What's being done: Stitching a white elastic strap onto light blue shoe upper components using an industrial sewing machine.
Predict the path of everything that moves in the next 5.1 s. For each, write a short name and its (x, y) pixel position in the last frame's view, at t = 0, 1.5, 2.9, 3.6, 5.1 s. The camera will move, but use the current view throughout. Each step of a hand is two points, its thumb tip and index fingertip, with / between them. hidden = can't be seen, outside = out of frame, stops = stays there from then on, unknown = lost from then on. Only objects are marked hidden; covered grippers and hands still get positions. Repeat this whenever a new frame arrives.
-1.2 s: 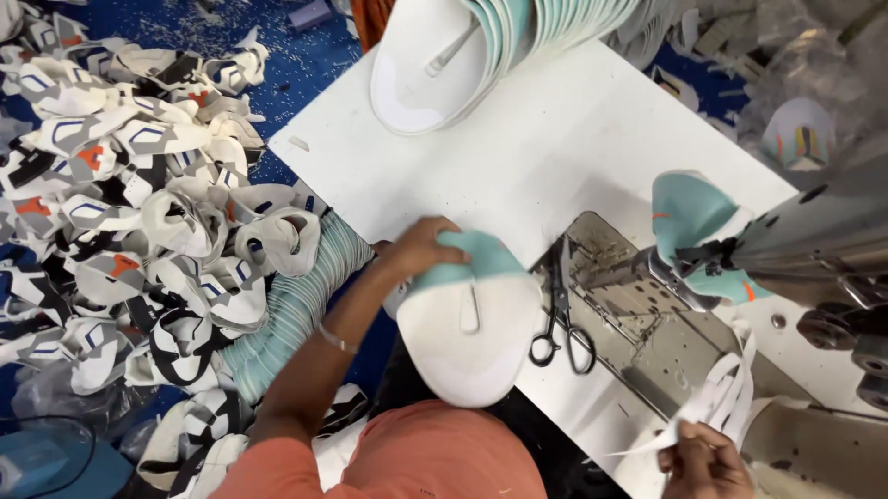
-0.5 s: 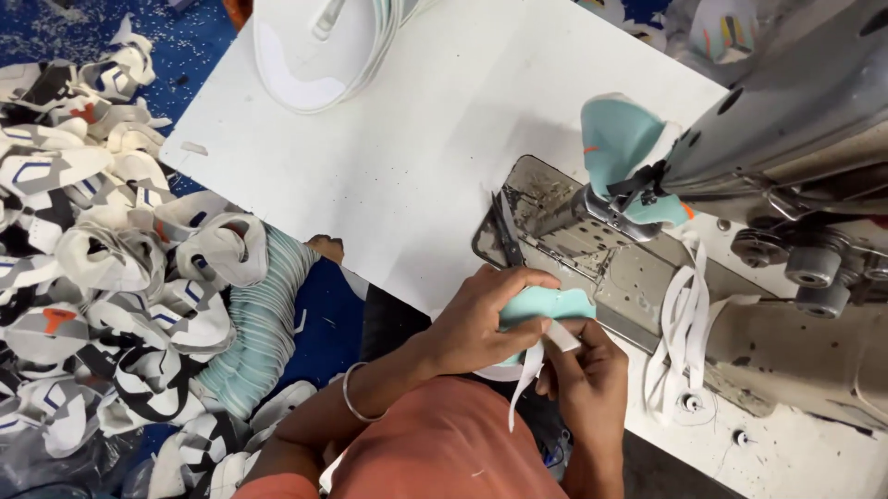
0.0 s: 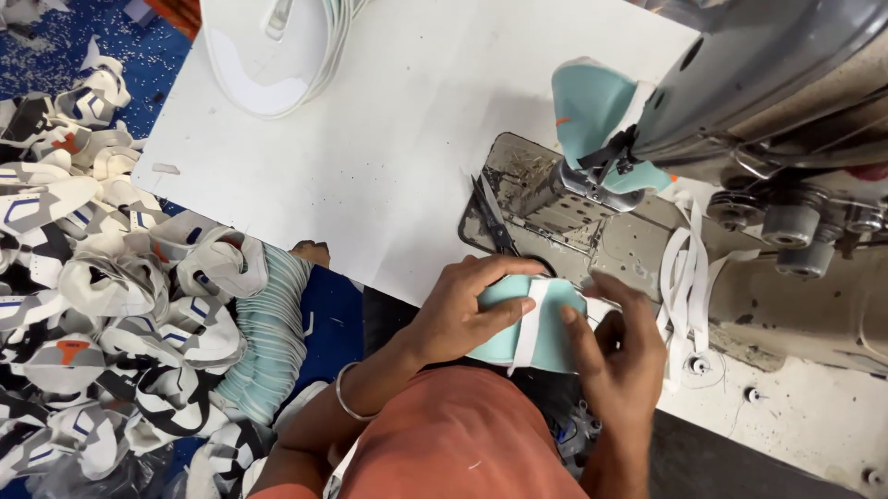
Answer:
light blue and white shoe upper: (527, 326) (541, 320) (569, 267) (571, 247) (572, 268)
white elastic strap: (529, 327) (531, 315) (548, 270) (581, 216) (548, 255)
left hand: (533, 303)/(537, 269) (541, 270)/(548, 252) (517, 253)/(571, 241) (565, 285)/(568, 268) (561, 195)/(572, 155)
right hand: (567, 314)/(582, 293) (562, 271)/(583, 263) (577, 314)/(613, 225) (608, 299)/(616, 211) (558, 237)/(582, 235)

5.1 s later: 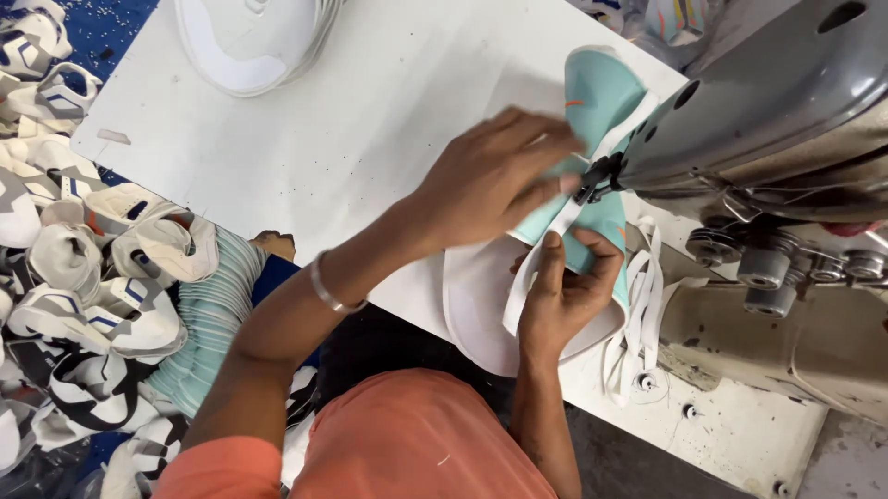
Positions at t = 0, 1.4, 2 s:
light blue and white shoe upper: (555, 270) (605, 244) (612, 236)
white elastic strap: (541, 252) (636, 214) (636, 214)
light blue and white shoe upper: (608, 100) (608, 100) (499, 125)
black scissors: (474, 196) (474, 196) (478, 254)
left hand: (566, 194)/(579, 158) (564, 207)/(568, 189) (502, 120)/(470, 80)
right hand: (552, 236)/(574, 236) (725, 268)/(725, 262) (469, 295)/(493, 260)

